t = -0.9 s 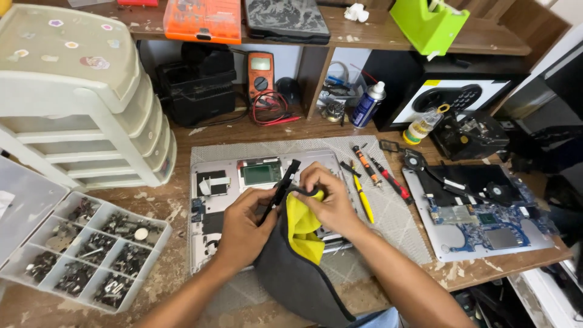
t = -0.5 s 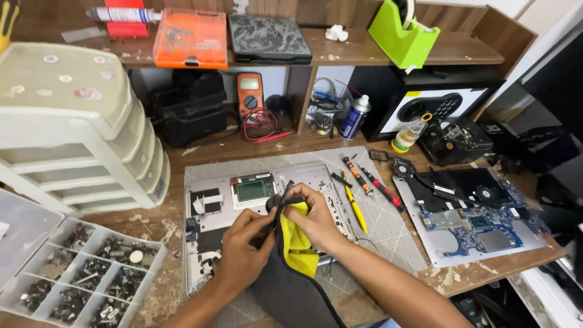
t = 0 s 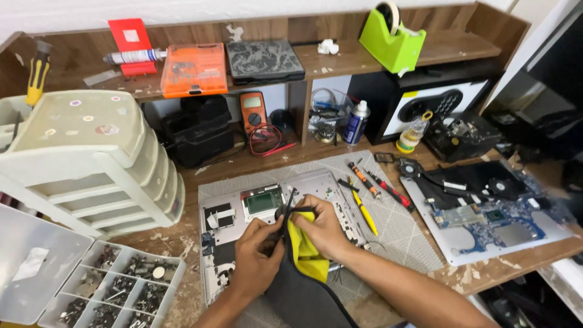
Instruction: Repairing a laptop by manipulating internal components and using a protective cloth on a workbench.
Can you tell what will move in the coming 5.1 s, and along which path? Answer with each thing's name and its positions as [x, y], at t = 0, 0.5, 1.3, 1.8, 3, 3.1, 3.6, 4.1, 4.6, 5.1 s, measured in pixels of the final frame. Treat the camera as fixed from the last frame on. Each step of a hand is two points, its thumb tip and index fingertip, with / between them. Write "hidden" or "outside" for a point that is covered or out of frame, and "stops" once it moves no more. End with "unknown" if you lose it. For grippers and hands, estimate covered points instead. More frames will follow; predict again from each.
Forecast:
left hand: [282, 238]/[285, 216] [282, 240]/[285, 218] [273, 231]/[273, 213] [285, 239]/[288, 217] [286, 239]/[291, 217] [286, 239]/[291, 217] [276, 228]/[277, 211] [280, 237]/[284, 223] stops
right hand: [293, 217]/[303, 220] [291, 224]/[298, 223] [294, 222]/[301, 221] [289, 221]/[285, 213] [291, 220]/[292, 217] [296, 216]/[293, 217] [298, 214]/[306, 211] [291, 221]/[302, 221] [292, 216]/[302, 221] [288, 222]/[298, 227]

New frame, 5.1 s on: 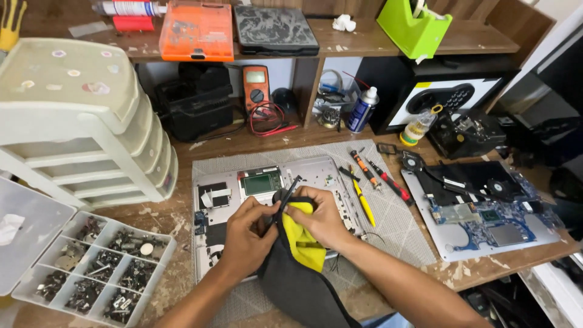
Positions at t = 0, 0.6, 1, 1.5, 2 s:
right hand: [286, 207]/[296, 213] [291, 201]/[309, 209] [290, 197]/[300, 201] [291, 200]/[307, 206] [286, 203]/[298, 207]

